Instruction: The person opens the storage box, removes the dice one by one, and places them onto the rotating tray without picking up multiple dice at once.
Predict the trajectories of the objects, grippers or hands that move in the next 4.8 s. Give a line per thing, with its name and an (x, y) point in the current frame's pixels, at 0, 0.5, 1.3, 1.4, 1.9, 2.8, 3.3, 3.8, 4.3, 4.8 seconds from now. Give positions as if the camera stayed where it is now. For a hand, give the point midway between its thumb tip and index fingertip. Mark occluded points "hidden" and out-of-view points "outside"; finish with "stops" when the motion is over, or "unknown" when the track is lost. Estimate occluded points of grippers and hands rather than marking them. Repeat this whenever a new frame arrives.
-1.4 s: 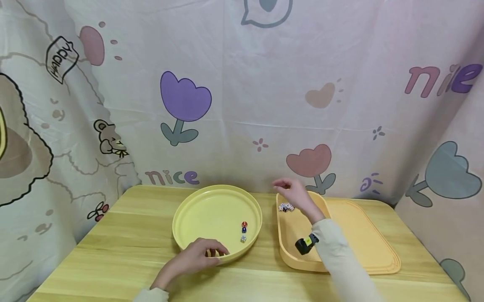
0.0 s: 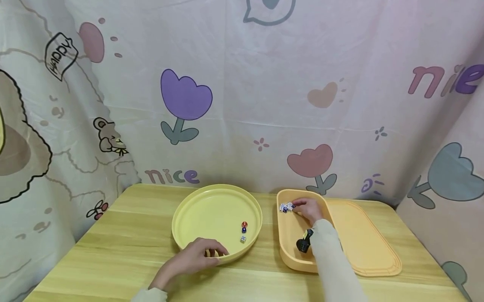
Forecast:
blue die: (293, 206) (293, 207) (289, 199) (289, 196) (289, 194) (278, 202) (267, 217) (254, 220) (249, 228) (239, 226)
right hand: (289, 210) (290, 211) (285, 202) (285, 200) (285, 196) (274, 206) (262, 220) (250, 224) (245, 229) (246, 226)

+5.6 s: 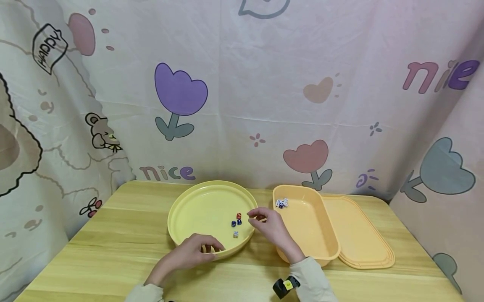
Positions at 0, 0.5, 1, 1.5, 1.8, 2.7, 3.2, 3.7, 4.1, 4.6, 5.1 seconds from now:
white die: hidden hidden hidden hidden hidden (286, 203) (285, 204) (286, 204) (286, 204) (287, 195) (286, 191)
right hand: (244, 219) (248, 210) (271, 186) (283, 190) (284, 196) (283, 208) (283, 209) (283, 208) (283, 209) (284, 198) (282, 193)

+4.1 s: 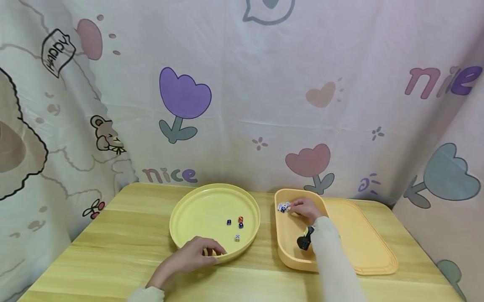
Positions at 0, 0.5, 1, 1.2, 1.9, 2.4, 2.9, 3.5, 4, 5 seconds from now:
white die: (288, 207) (289, 199) (288, 194) (283, 193) (267, 205) (257, 211) (251, 213) (241, 233) stops
right hand: (285, 213) (285, 202) (283, 196) (279, 197) (263, 208) (252, 213) (246, 216) (246, 216) (245, 217) (276, 190)

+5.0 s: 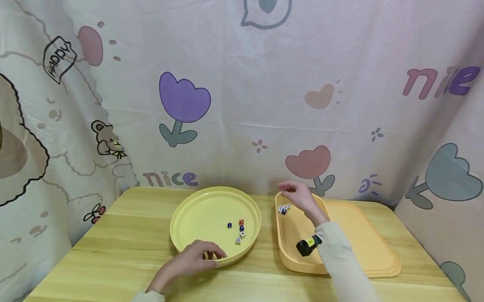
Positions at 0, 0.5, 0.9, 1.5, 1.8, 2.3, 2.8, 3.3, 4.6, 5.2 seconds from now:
white die: hidden hidden (287, 208) (288, 209) (288, 209) (288, 211) (287, 205) (286, 201) (267, 216) (251, 221)
right hand: (276, 192) (285, 201) (286, 207) (286, 213) (285, 214) (284, 216) (283, 210) (282, 206) (262, 220) (246, 225)

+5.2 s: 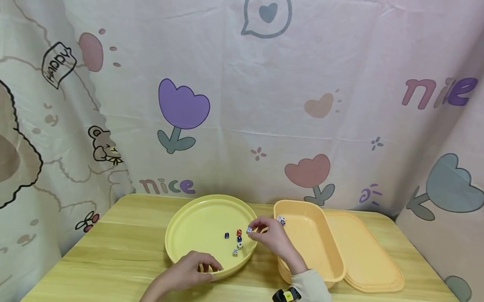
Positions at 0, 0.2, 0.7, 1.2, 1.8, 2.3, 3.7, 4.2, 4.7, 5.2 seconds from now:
right hand: (243, 234) (243, 234) (243, 235) (245, 232) (252, 232) (275, 214) (281, 222) stops

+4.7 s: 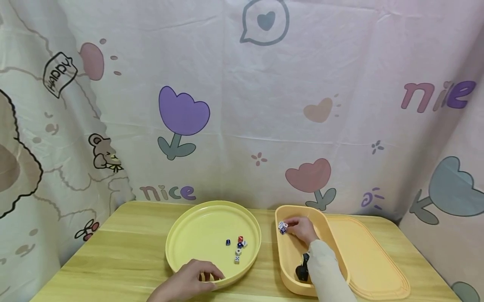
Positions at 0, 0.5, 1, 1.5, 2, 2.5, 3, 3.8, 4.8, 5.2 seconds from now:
white die: (284, 225) (285, 223) (287, 214) (275, 215) (261, 234) (247, 237) (245, 240) (245, 255) stops
right hand: (281, 230) (281, 227) (281, 218) (269, 220) (255, 240) (240, 242) (240, 245) (242, 241) (240, 242) (243, 233)

